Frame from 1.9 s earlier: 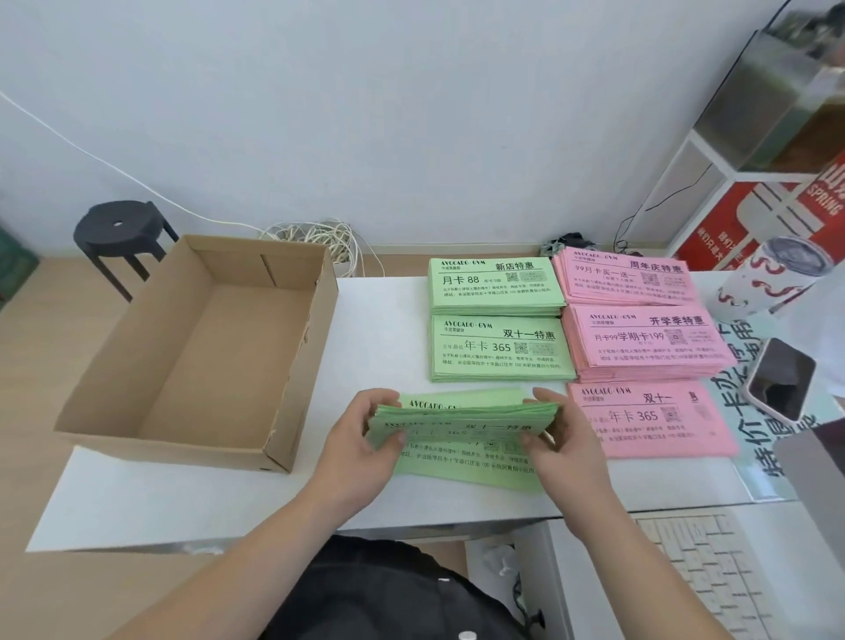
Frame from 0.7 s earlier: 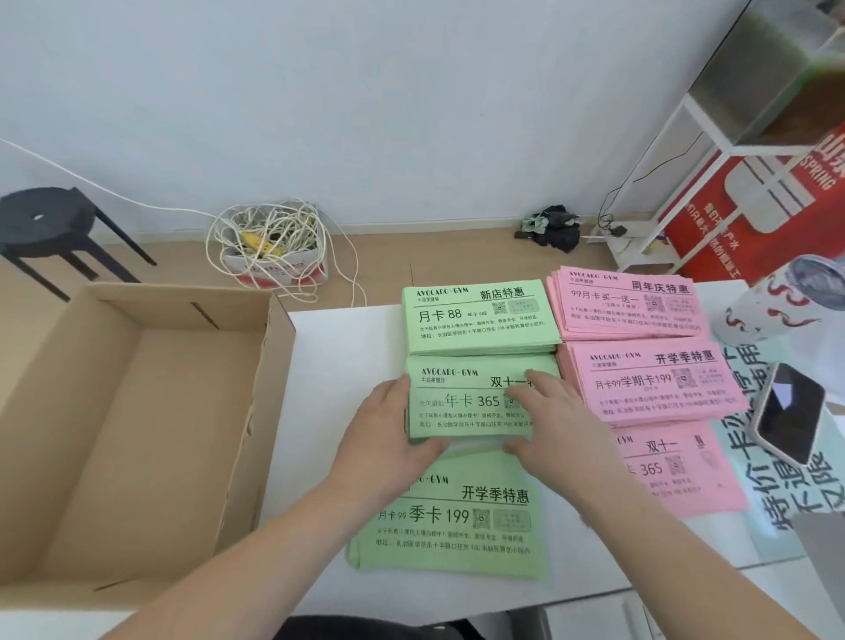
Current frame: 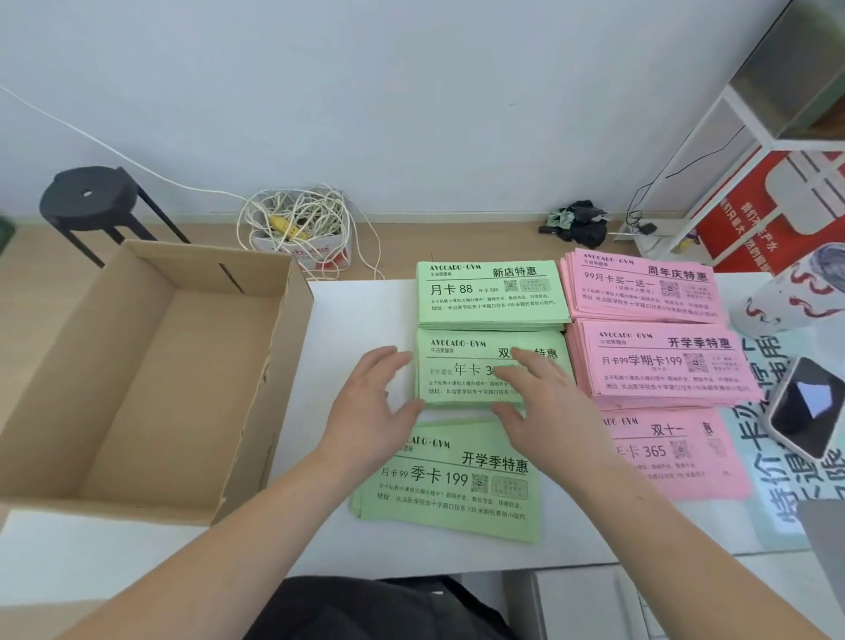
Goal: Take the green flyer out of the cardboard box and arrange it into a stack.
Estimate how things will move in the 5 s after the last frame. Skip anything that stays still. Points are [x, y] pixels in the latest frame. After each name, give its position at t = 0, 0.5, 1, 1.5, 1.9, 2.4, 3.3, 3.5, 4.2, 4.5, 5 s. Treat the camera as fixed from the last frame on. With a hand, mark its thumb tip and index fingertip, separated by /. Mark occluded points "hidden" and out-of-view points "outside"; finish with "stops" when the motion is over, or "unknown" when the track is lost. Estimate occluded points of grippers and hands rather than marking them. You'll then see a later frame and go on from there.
green 199 flyer stack: [452, 479] [451, 461] [450, 468] [465, 464] [473, 467] [450, 469] [458, 467] [454, 464] [470, 462] [466, 480] [462, 483]
left hand: [415, 400]/[408, 355] [352, 489]/[351, 457] [426, 567]/[448, 554] [394, 492]/[374, 461] [411, 501]/[395, 462] [350, 473]/[357, 456] [381, 494]/[398, 469] [381, 510]/[387, 482] [395, 478]/[399, 456] [414, 493]/[378, 433] [418, 531]/[432, 435]
right hand: [494, 397]/[490, 361] [440, 488]/[443, 442] [439, 472]/[471, 438] [433, 468]/[462, 441] [433, 471]/[450, 478] [425, 479]/[451, 455] [508, 496]/[533, 443] [524, 491]/[519, 464] [535, 478]/[534, 457] [513, 505]/[537, 440] [500, 532]/[487, 428]

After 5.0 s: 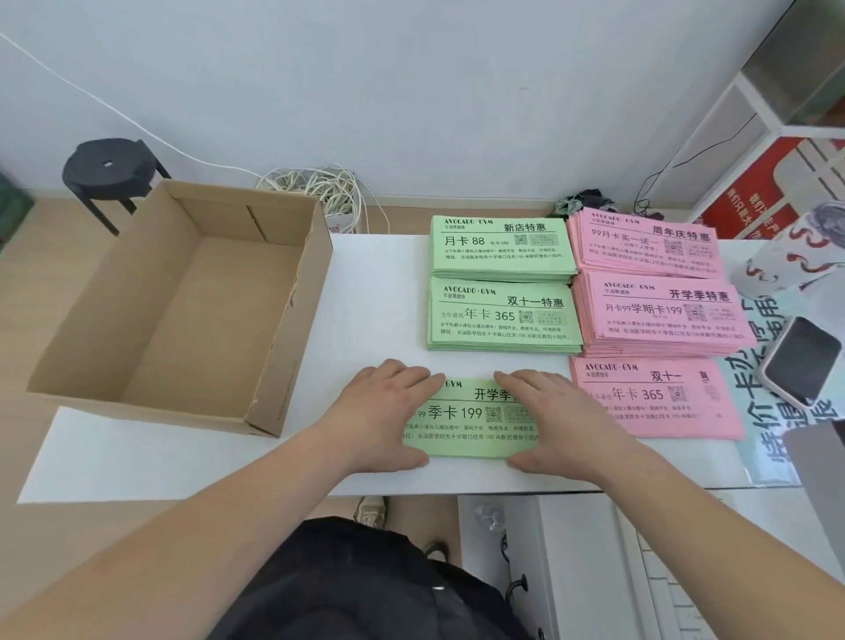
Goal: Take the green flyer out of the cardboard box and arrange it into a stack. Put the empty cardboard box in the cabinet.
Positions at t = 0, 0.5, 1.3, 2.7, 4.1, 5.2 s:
green 199 flyer stack: [470, 417] [468, 416] [494, 388] [510, 391] stops
open cardboard box: [195, 309] [195, 309] [195, 309] [195, 309] [195, 309] [121, 551]
left hand: [429, 451]/[444, 367] [422, 456]/[407, 396] [455, 380]/[429, 342] [604, 296]/[602, 288] [457, 237]/[464, 205] outside
right hand: [505, 453]/[495, 362] [500, 486]/[499, 440] [521, 378]/[525, 356] [704, 261]/[710, 295] [497, 211]/[486, 196] outside

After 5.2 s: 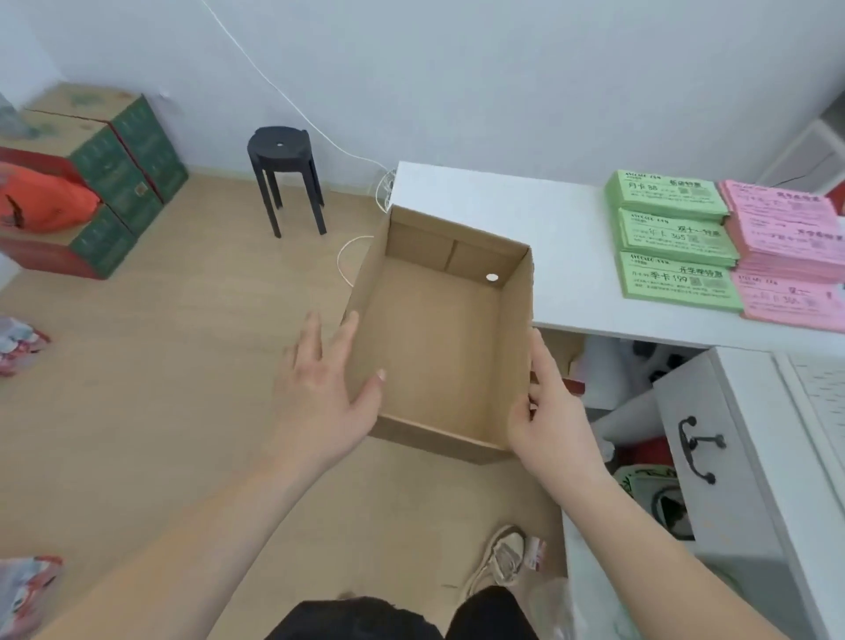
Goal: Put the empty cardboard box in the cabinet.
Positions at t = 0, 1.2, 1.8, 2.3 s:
open cardboard box: [438, 333] [443, 415] [438, 388] [437, 383]
left hand: [380, 373]/[352, 313] [432, 460]/[411, 413] [422, 440]/[409, 423] [429, 436]/[421, 411]
right hand: [525, 401]/[534, 326] [443, 471]/[467, 429] [448, 441]/[471, 426] [435, 435]/[438, 424]

